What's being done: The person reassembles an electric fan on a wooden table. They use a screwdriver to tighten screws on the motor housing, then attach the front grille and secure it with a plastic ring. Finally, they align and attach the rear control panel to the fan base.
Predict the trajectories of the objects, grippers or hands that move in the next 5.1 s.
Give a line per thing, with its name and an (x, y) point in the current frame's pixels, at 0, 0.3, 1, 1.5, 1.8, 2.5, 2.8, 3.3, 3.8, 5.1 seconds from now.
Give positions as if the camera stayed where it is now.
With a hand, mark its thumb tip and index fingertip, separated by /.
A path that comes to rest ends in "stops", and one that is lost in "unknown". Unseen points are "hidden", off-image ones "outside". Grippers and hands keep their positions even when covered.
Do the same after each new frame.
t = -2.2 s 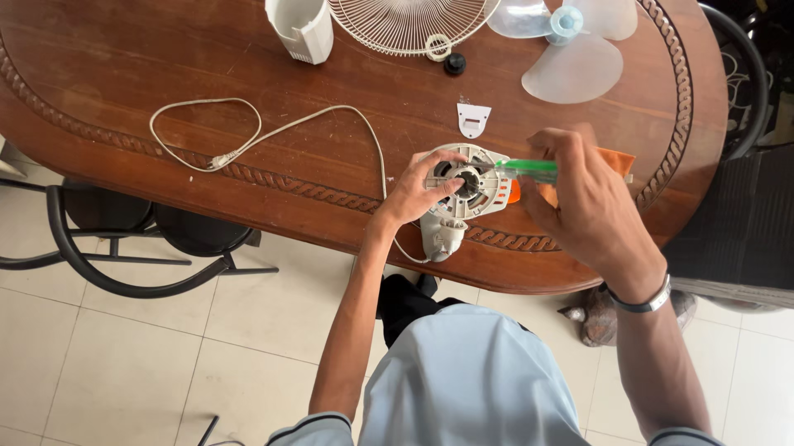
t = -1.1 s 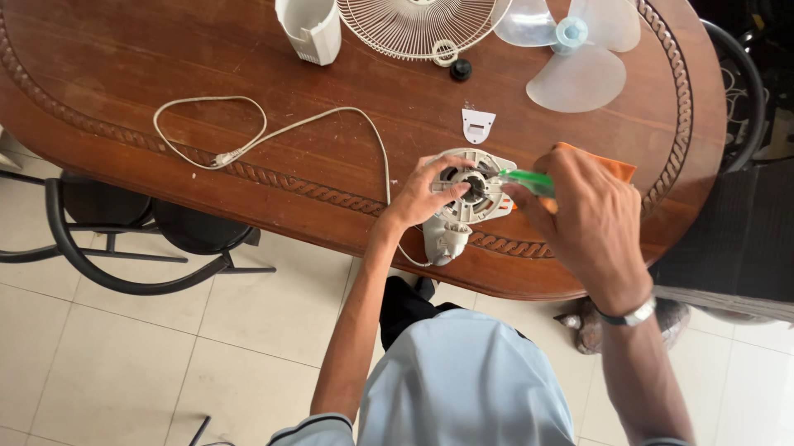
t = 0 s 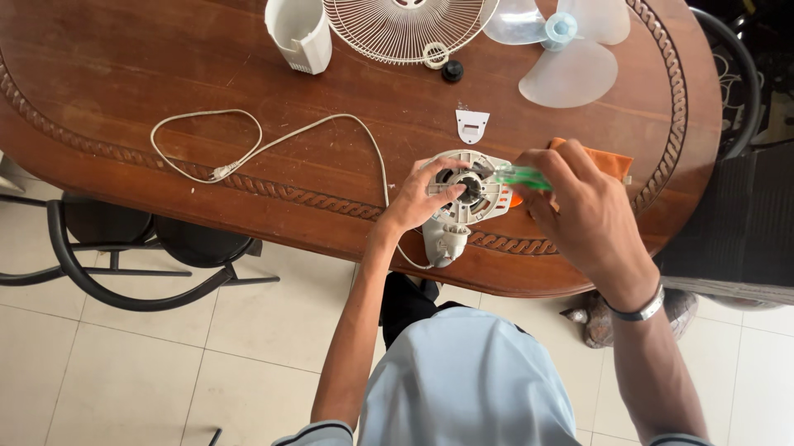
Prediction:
green-handled screwdriver: (514, 176) (520, 177) (511, 194) (501, 199) (493, 196) (503, 201) (492, 202) (499, 196) (494, 197) (587, 190)
left hand: (465, 192)/(468, 166) (465, 192)/(459, 163) (460, 198)/(460, 172) (460, 197)/(462, 173) (459, 194)/(449, 150) (460, 195)/(444, 159) (456, 179)/(448, 167) (461, 179)/(459, 164) (462, 180)/(456, 169) (454, 175)/(446, 154)
right hand: (511, 188)/(524, 160) (518, 187)/(544, 160) (507, 195)/(535, 191) (489, 204)/(527, 191) (484, 203)/(518, 186) (497, 200)/(531, 207) (481, 200)/(508, 200) (484, 198)/(520, 197) (477, 203)/(514, 202) (623, 195)/(633, 215)

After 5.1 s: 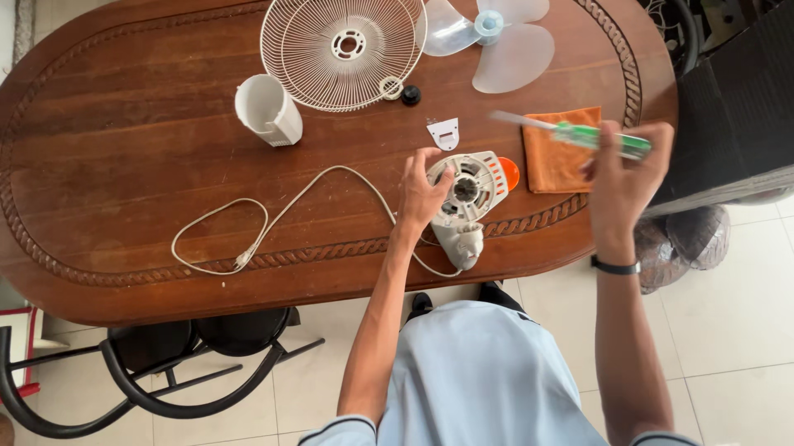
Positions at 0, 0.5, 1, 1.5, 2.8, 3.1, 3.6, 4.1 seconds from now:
green-handled screwdriver: (573, 134) (575, 167) (548, 159) (545, 165) (542, 168) (562, 161) (615, 184) (598, 209)
small metal screw: hidden hidden hidden hidden hidden hidden (566, 124) (549, 148)
left hand: (451, 170)/(437, 155) (595, 134)/(589, 119) (508, 196)/(491, 181) (493, 198)/(482, 181) (507, 173)/(500, 176) (542, 158)/(544, 155) (557, 123)/(561, 116) (542, 145)/(548, 137)
right hand: (606, 126)/(622, 139) (572, 184)/(574, 183) (547, 177)/(561, 172) (543, 186)/(558, 181) (541, 190)/(554, 186) (572, 181)/(571, 181) (634, 201)/(632, 193) (610, 230)/(619, 215)

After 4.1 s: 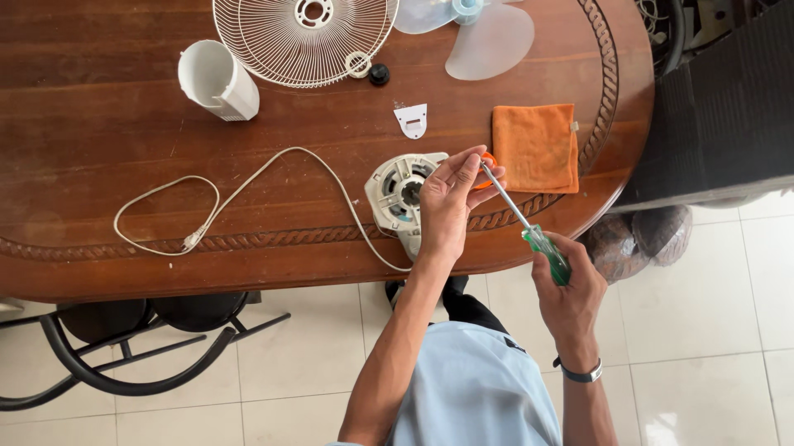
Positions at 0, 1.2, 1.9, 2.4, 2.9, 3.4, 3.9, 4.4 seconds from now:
green-handled screwdriver: (528, 229) (517, 261) (498, 215) (495, 205) (491, 202) (483, 186) (483, 167) (488, 155)
white fan motor housing and body: (404, 198) (404, 198) (404, 198) (404, 198) (404, 198) (404, 198) (404, 198) (423, 185)
small metal screw: (483, 164) (462, 204) (439, 188) (439, 182) (436, 181) (432, 178) hidden hidden
left hand: (473, 160)/(484, 150) (458, 205)/(466, 202) (436, 191)/(443, 184) (437, 187)/(448, 180) (434, 184)/(449, 177) (431, 184)/(450, 174) (459, 212)/(461, 204) (439, 220)/(418, 151)
right hand: (536, 252)/(548, 237) (530, 291)/(546, 280) (522, 243)/(530, 224) (521, 239)/(525, 218) (520, 233)/(518, 211) (513, 214)/(508, 189) (497, 170)/(518, 148) (510, 150)/(523, 131)

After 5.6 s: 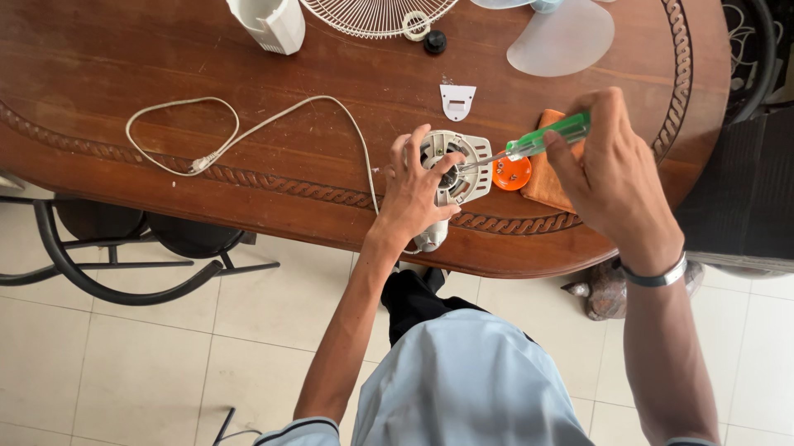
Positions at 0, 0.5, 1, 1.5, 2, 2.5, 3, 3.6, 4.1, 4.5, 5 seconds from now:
green-handled screwdriver: (521, 147) (510, 147) (505, 152) (505, 160) (514, 186) (516, 207) (508, 201) (496, 187) (491, 191) stops
left hand: (455, 213)/(461, 158) (455, 213)/(457, 163) (456, 212)/(457, 162) (456, 216)/(458, 156) (456, 217)/(455, 146) (458, 219)/(451, 136) (414, 176)/(407, 143) (405, 172)/(403, 143) (398, 169)/(400, 140) (400, 166)/(399, 138) (414, 185)/(412, 167)
right hand: (547, 134)/(574, 123) (534, 136)/(548, 125) (516, 153)/(537, 128) (502, 155)/(536, 139) (504, 180)/(544, 169) (506, 201)/(536, 185) (497, 190)/(527, 173) (481, 178)/(521, 163) (481, 191)/(521, 171) (487, 199)/(508, 172) (495, 196)/(518, 170)

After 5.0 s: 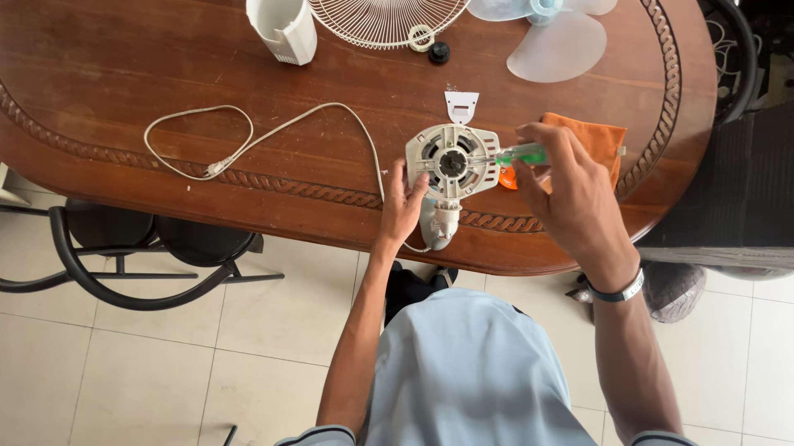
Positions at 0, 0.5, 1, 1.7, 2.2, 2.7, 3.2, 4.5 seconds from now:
green-handled screwdriver: (511, 156) (508, 169) (507, 181) (572, 173) (562, 186) (552, 176) (562, 179) (562, 179)
left hand: (425, 176)/(422, 161) (434, 180)/(425, 165) (437, 183)/(424, 167) (443, 166)/(408, 139) (437, 158)/(429, 150) (435, 163)/(420, 148) (438, 164)/(418, 145) (443, 150)/(433, 132)
right hand: (511, 167)/(531, 143) (512, 179)/(529, 154) (502, 189)/(535, 182) (597, 185)/(608, 198) (554, 205)/(571, 203) (545, 199)/(560, 193) (488, 197)/(480, 199) (451, 206)/(447, 199)

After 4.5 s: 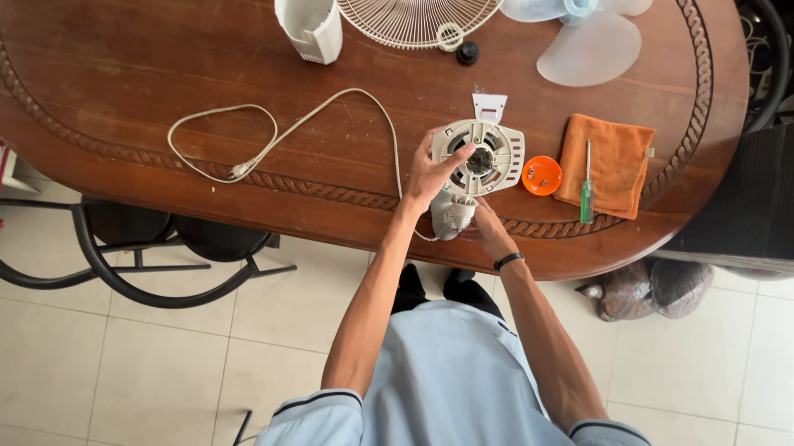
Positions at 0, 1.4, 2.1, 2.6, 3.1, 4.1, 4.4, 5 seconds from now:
white fan motor housing and body: (475, 165) (467, 155) (467, 155) (467, 155) (467, 155) (466, 162) (465, 162) (463, 153)
white plastic locking ring: (449, 37) (449, 37) (449, 37) (450, 80) (479, 47) (483, 150) (487, 154) (536, 107)
left hand: (470, 153)/(456, 130) (439, 60)/(437, 65) (436, 96)/(428, 79) (439, 109)/(438, 110) (469, 80)/(466, 63) (466, 149)/(451, 119) (467, 151)/(444, 127) (418, 112)/(423, 120)
right hand: (469, 202)/(464, 193) (479, 84)/(475, 74) (451, 94)/(448, 60) (454, 114)/(455, 105) (481, 92)/(485, 78) (480, 188)/(495, 174) (478, 185)/(494, 176) (536, 137)/(538, 138)

